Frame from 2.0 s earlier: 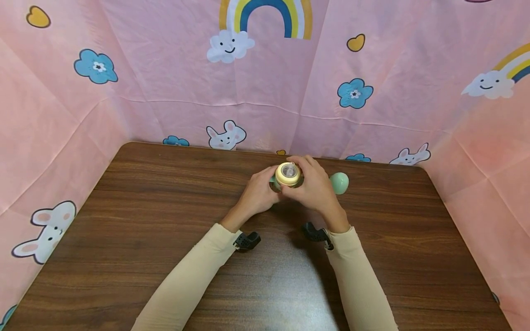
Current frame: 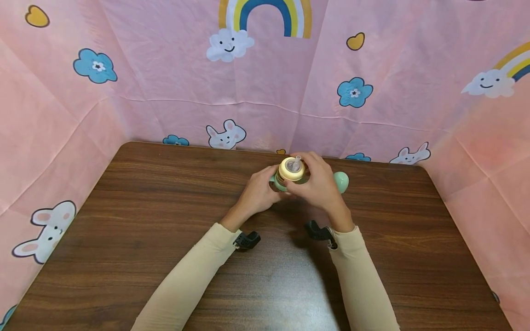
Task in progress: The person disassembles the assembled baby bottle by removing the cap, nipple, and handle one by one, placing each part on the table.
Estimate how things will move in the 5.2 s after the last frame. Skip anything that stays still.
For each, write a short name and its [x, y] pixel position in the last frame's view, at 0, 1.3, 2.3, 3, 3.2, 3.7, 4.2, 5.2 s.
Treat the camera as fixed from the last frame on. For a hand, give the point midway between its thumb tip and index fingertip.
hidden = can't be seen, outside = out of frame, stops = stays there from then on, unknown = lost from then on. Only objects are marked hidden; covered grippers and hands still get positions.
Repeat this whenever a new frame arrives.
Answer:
bottle nipple with yellow collar: [291, 167] [322, 161] [352, 163] [363, 172] [364, 175] [363, 179] stops
right hand: [280, 170] [309, 162] [340, 163] [352, 172] [353, 175] [353, 180] stops

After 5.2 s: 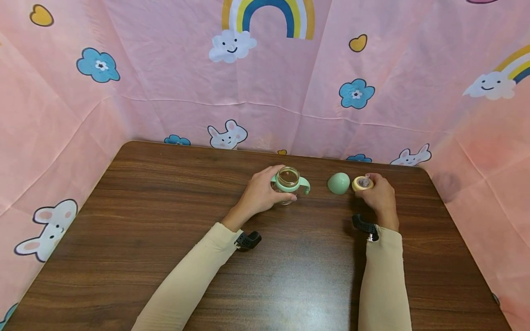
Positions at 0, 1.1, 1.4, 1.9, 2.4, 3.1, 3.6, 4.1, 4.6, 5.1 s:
right hand: [354, 183] [358, 163] [346, 158] [311, 167] [295, 180] stops

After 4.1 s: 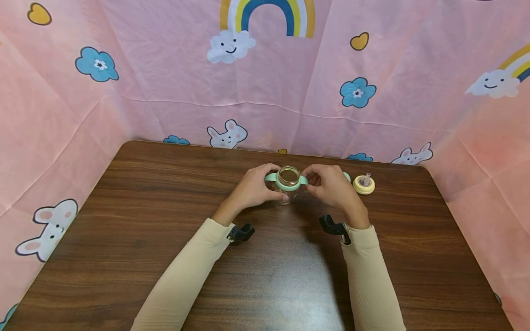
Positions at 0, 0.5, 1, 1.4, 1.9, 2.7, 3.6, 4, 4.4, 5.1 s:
mint green bottle handle ring: [288, 180] [288, 179] [288, 178] [288, 178] [289, 178] [289, 178] [289, 177] [289, 175] [291, 171] [303, 162]
right hand: [296, 183] [296, 183] [296, 182] [296, 181] [296, 181] [297, 182] [296, 181] [296, 180] [299, 177] [310, 173]

